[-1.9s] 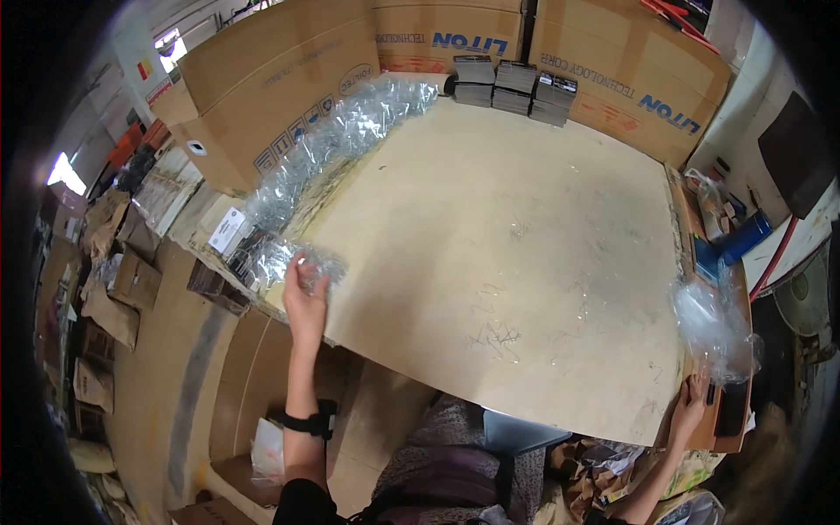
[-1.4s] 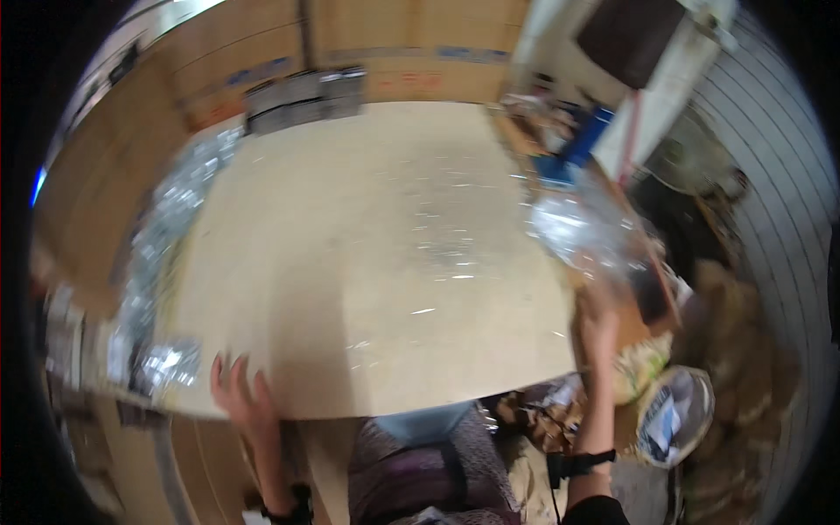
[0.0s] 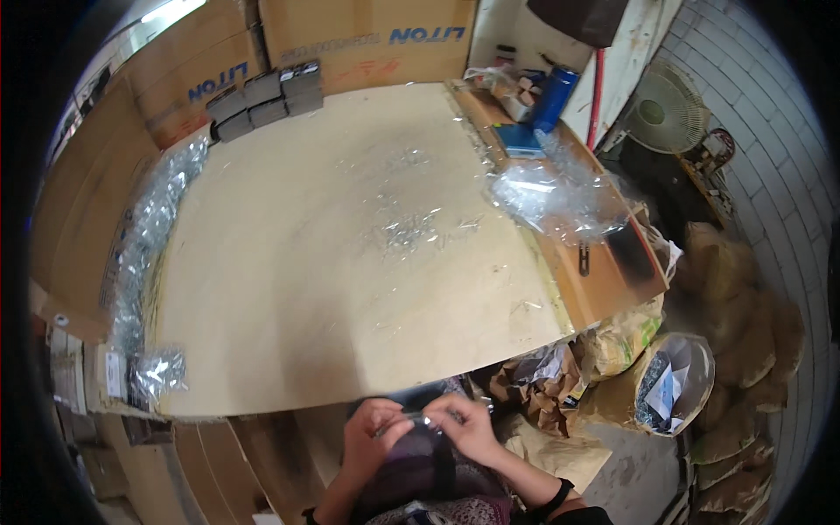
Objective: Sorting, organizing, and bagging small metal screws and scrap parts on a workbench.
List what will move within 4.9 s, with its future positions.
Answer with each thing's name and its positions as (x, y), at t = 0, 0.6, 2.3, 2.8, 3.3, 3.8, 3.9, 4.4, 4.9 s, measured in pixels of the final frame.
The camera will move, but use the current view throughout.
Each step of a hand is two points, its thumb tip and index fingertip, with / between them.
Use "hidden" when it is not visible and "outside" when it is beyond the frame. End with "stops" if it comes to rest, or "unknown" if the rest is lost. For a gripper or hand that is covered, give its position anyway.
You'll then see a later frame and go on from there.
small clear zip bag: (415, 420) (419, 448) (414, 451) (417, 452) (420, 454) (423, 451) (420, 452) (415, 458) (369, 417)
pile of small metal screws: (409, 232) (409, 232) (398, 365) (426, 437) (428, 442) hidden hidden hidden hidden
left hand: (402, 420)/(401, 417) (408, 437)/(403, 440) (412, 452)/(407, 445) (414, 449)/(410, 443) (414, 454)/(410, 447) (413, 450)/(411, 446) (412, 453)/(412, 450) (413, 474)/(409, 468) (348, 428)/(338, 410)
right hand: (428, 416)/(426, 413) (430, 444)/(422, 437) (370, 392)/(360, 355) (358, 353)/(329, 337) (453, 423)/(435, 411) (437, 456)/(429, 439) (434, 455)/(428, 438) (449, 462)/(426, 454) (410, 422)/(398, 403)

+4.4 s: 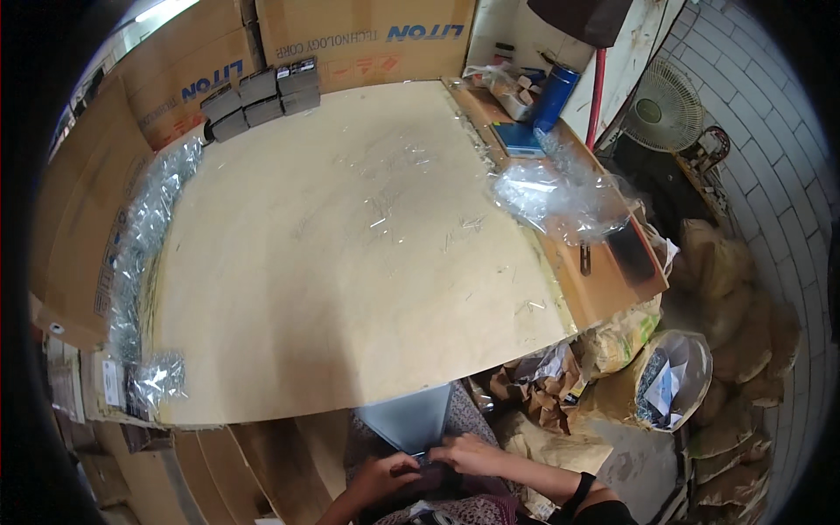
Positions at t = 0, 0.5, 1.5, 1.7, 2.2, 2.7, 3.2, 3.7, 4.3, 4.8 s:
small clear zip bag: (420, 461) (374, 422) (160, 370) (152, 378) (169, 373) stops
stack of small plastic bags: (532, 194) (532, 194) (532, 194) (532, 194) (529, 192) (530, 194) (529, 196) (550, 204) (550, 207) (563, 206)
large clear plastic bag: (562, 202) (562, 202) (562, 202) (562, 204) (558, 207) (557, 206) (546, 209) (562, 222) (569, 230) (569, 228)
left hand: (418, 476)/(414, 470) (353, 432)/(342, 415) (166, 371)/(141, 367) (175, 353)/(155, 338) (504, 200)/(494, 188) (509, 210)/(503, 183) (502, 213)/(496, 184) (506, 212)/(499, 186) (538, 239)/(515, 199) (534, 236)/(511, 198)
right hand: (454, 463)/(431, 456) (418, 426)/(405, 408) (436, 258)/(429, 237) (608, 212)/(606, 203) (552, 188)/(555, 183) (526, 188)/(535, 175) (525, 193)/(526, 171) (558, 199)/(561, 195) (547, 210)/(548, 190) (566, 221)/(572, 199)

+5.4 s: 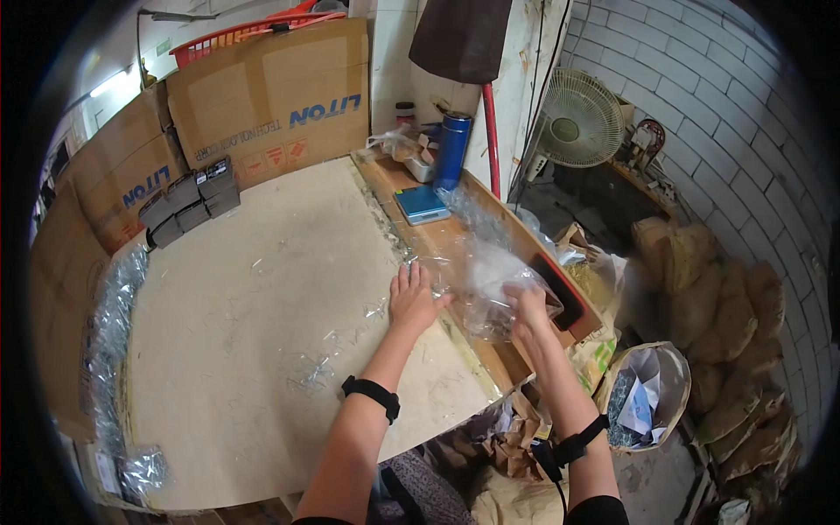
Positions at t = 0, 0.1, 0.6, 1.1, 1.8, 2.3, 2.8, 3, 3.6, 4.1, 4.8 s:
stack of small plastic bags: (493, 273) (503, 276) (514, 322) (422, 349) (409, 332) (474, 302) stops
large clear plastic bag: (482, 286) (481, 283) (473, 264) (471, 275) (485, 277) (510, 260) (532, 246) (539, 249) (531, 285) (561, 396) (369, 265)
left hand: (448, 297)/(421, 265) (449, 294)/(434, 258) (443, 287)/(440, 267) (423, 356)/(429, 353) (406, 334)/(406, 332) (468, 306)/(457, 307) (474, 307)/(453, 277) (486, 331)/(475, 291) (510, 331)/(455, 255) (521, 405)/(545, 400) (312, 272)/(321, 225)
right hand: (506, 287)/(509, 277) (510, 288)/(510, 279) (524, 336)/(523, 317) (435, 370)/(445, 338) (477, 326)/(486, 304) (505, 322)/(509, 306) (537, 314)/(543, 296) (548, 319)/(553, 301) (541, 366)/(540, 350) (555, 395)/(598, 351) (485, 401)/(492, 384)

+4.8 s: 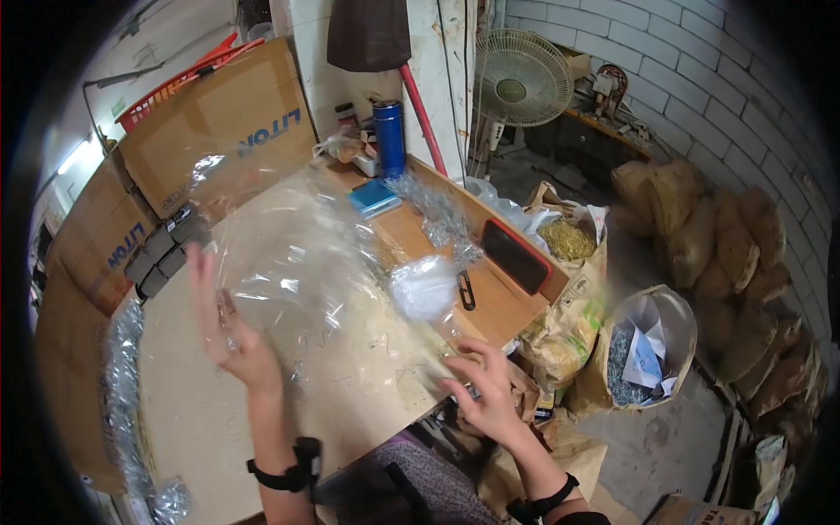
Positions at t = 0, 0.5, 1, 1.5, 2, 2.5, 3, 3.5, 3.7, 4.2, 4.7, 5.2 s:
small clear zip bag: hidden hidden hidden hidden hidden hidden hidden hidden (397, 443) (378, 501) (402, 524) (395, 513)
large clear plastic bag: (295, 269) (290, 315) (446, 396) (483, 379) (627, 300) hidden hidden hidden hidden hidden hidden hidden
left hand: (242, 288)/(240, 245) (206, 351)/(201, 316) (441, 434)/(446, 406) (451, 409)/(448, 363) (461, 358)/(461, 323) (317, 238)/(317, 233) (330, 236)/(324, 233) (301, 338)/(310, 326) (366, 458)/(378, 441) (365, 498)/(362, 488) outside (385, 513)/(381, 508)
right hand: (453, 381)/(455, 362) (382, 433)/(407, 345) (437, 406)/(439, 383) (470, 414)/(498, 349) (621, 311)/(634, 305) (505, 312)/(506, 298) (517, 330)/(520, 315) (584, 321)/(600, 313) (474, 436)/(473, 402) (386, 490)/(383, 486) (404, 511)/(412, 508) (383, 465)/(387, 463)

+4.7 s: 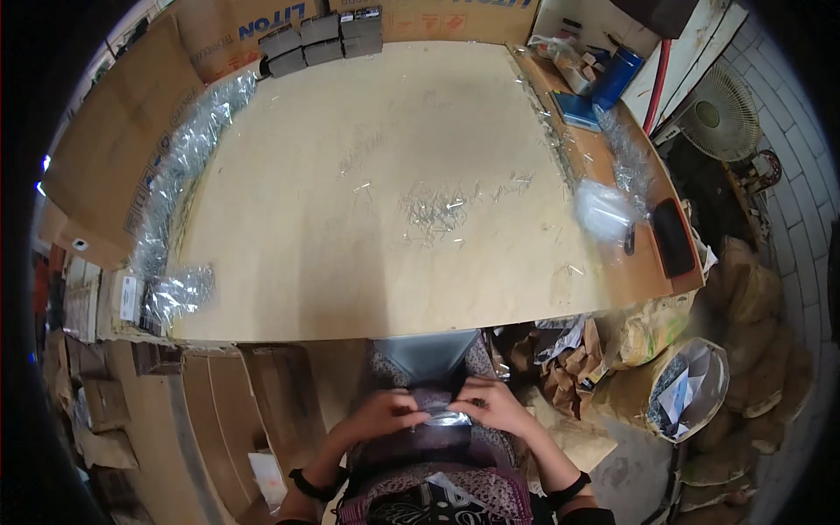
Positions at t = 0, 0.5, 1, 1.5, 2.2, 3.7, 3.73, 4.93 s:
small clear zip bag: (442, 416) (431, 401) (432, 399) (432, 398) (433, 412) (437, 413) (438, 415) (405, 316)
pile of small metal screws: (436, 213) (436, 213) (424, 248) (428, 292) (432, 326) hidden hidden hidden
left hand: (423, 413)/(413, 413) (421, 396)/(419, 390) (429, 396)/(427, 390) (430, 395)/(427, 390) (436, 409)/(433, 402) (434, 414)/(434, 410) (435, 420)/(435, 415) (421, 329)/(412, 299)
right hand: (455, 404)/(461, 404) (472, 347)/(482, 346) (413, 269)/(407, 238) (465, 247)/(449, 227) (406, 357)/(405, 328) (446, 414)/(438, 401) (445, 416)/(436, 406) (419, 306)/(416, 291)

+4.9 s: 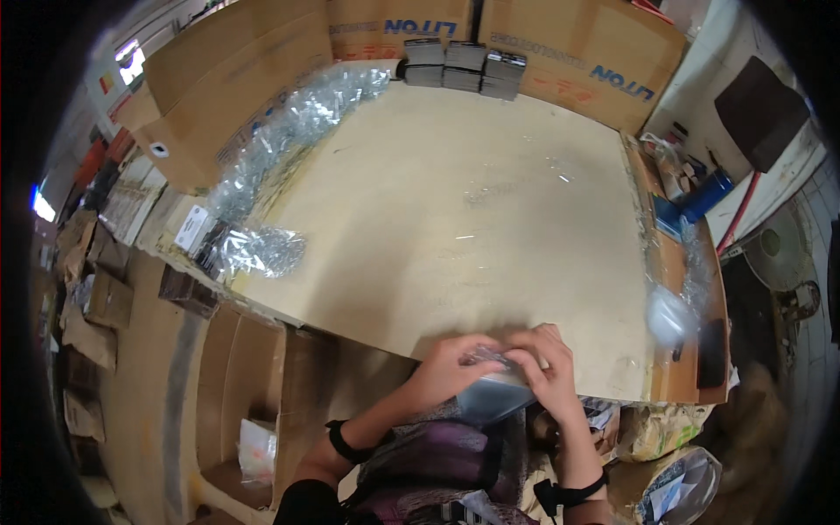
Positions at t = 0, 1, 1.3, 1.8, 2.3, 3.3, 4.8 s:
small clear zip bag: (490, 360) (264, 236) (276, 254) hidden hidden hidden hidden
brown paper sack with white lining: (545, 492) (545, 492) (545, 492) (534, 508) (551, 512) (551, 512) (536, 496)
left hand: (499, 375)/(496, 346) (275, 237)/(248, 226) (283, 232)/(259, 222) (546, 475)/(555, 481) (582, 484)/(586, 485) (571, 472)/(566, 472) (539, 455)/(542, 458)
right hand: (509, 356)/(512, 343) (596, 424)/(596, 418) (627, 476)/(632, 469) outside outside outside (594, 507)/(588, 506)

